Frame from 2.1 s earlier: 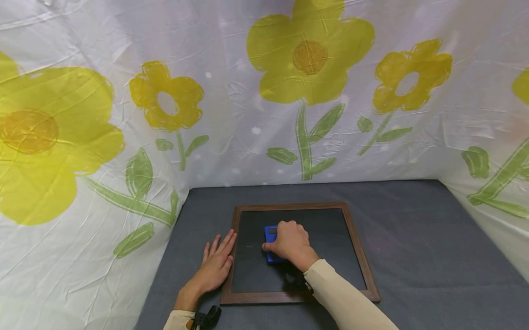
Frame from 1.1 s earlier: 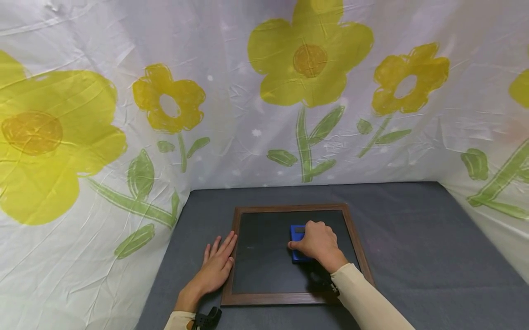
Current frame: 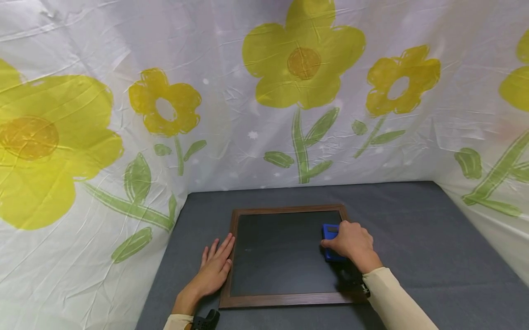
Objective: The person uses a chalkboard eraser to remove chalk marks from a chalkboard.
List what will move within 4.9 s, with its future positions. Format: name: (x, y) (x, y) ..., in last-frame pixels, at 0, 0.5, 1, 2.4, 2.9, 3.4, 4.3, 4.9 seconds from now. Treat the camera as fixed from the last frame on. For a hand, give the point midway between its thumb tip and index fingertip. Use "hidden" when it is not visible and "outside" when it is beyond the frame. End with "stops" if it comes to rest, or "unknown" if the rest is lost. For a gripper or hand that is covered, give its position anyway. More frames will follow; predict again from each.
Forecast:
blue chalkboard eraser: (334, 243) (339, 243) (339, 243) (314, 243) (295, 244) (279, 246) (257, 249) (255, 249)
right hand: (327, 240) (333, 238) (332, 238) (305, 237) (285, 239) (269, 241) (247, 244) (245, 244)

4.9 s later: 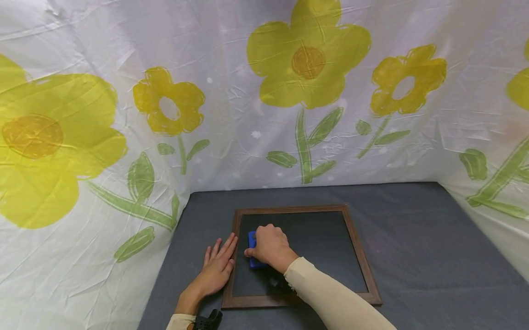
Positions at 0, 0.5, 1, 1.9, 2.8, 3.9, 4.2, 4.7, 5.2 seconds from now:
blue chalkboard eraser: (258, 249) (261, 249) (271, 248) (295, 245) (325, 243) (344, 243) stops
right hand: (247, 244) (251, 243) (261, 241) (286, 240) (317, 238) (337, 238) (338, 238) (337, 239) (333, 240)

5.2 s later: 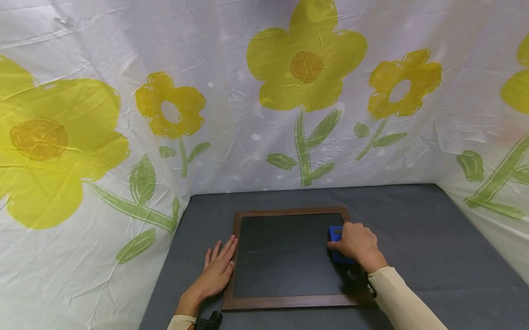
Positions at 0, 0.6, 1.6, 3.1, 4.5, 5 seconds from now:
blue chalkboard eraser: (341, 245) (319, 245) (284, 246) (268, 263) (379, 244) (378, 247)
right hand: (332, 241) (311, 239) (275, 241) (259, 261) (372, 239) (372, 237)

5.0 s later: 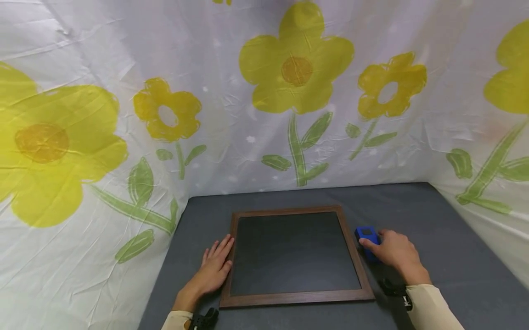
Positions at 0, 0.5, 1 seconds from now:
left hand: (228, 247) (204, 223) (207, 234)
right hand: (365, 234) (386, 206) (382, 218)

